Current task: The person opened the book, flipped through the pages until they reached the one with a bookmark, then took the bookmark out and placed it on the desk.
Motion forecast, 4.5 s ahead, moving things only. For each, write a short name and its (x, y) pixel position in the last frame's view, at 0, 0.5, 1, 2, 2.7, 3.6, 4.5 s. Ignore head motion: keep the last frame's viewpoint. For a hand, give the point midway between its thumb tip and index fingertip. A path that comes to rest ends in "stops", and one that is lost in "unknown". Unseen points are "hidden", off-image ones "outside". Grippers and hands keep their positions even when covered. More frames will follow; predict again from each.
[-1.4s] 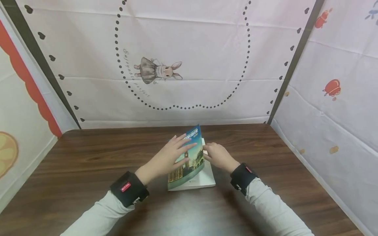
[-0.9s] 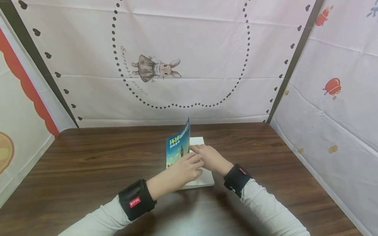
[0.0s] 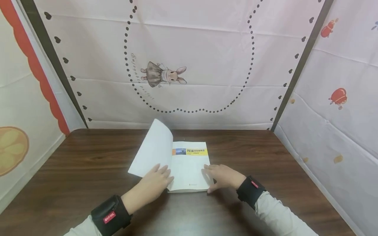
left hand: (162, 180) (162, 179) (171, 185) (162, 164) (167, 176) stops
right hand: (198, 180) (199, 178) (197, 169) (197, 170) (197, 178) (199, 175) (192, 156)

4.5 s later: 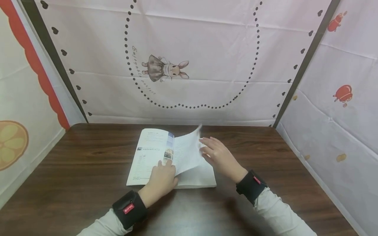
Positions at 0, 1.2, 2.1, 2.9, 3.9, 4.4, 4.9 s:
left hand: (167, 174) (164, 176) (169, 180) (166, 175) (154, 152) (163, 179) (168, 184)
right hand: (194, 152) (198, 176) (200, 166) (196, 153) (198, 178) (200, 179) (205, 170)

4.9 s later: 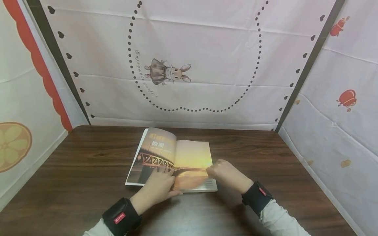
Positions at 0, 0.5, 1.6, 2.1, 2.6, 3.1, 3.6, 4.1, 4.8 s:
cream paper bookmark: hidden hidden (179, 165) (179, 165) (179, 165) (178, 165) (180, 166) (223, 164) (228, 163)
left hand: (169, 187) (171, 187) (158, 153) (163, 173) (156, 177) (155, 178) stops
right hand: (206, 174) (195, 165) (198, 178) (198, 179) (187, 166) (174, 164) (177, 165) (218, 164) (199, 169)

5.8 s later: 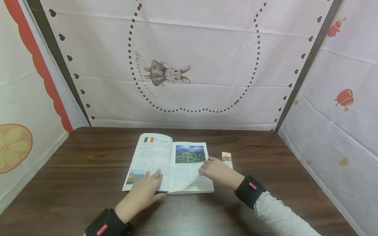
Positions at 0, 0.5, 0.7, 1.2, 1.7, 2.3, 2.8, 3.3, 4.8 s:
left hand: (157, 185) (163, 184) (161, 177) (143, 160) (150, 164) (158, 181) (159, 181) (163, 183) (141, 155)
right hand: (196, 174) (179, 162) (178, 156) (193, 175) (194, 181) (194, 180) (198, 179) (191, 172) (190, 179)

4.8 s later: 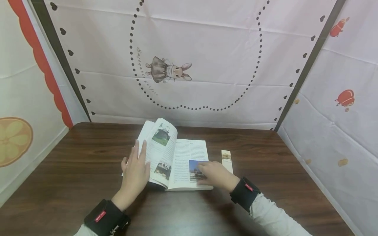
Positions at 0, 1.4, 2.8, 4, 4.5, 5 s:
left hand: (142, 152) (159, 174) (152, 152) (164, 175) (166, 177) (151, 157)
right hand: (190, 176) (195, 179) (191, 177) (197, 171) (188, 158) (194, 163)

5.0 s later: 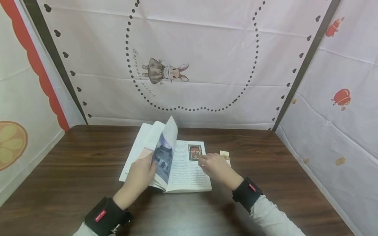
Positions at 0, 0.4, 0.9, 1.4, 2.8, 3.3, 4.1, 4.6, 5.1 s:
left hand: (149, 160) (143, 156) (154, 170) (158, 175) (160, 175) (142, 157) (153, 174) stops
right hand: (192, 165) (192, 178) (193, 181) (193, 181) (186, 158) (191, 181) (188, 179) (175, 165) (167, 165)

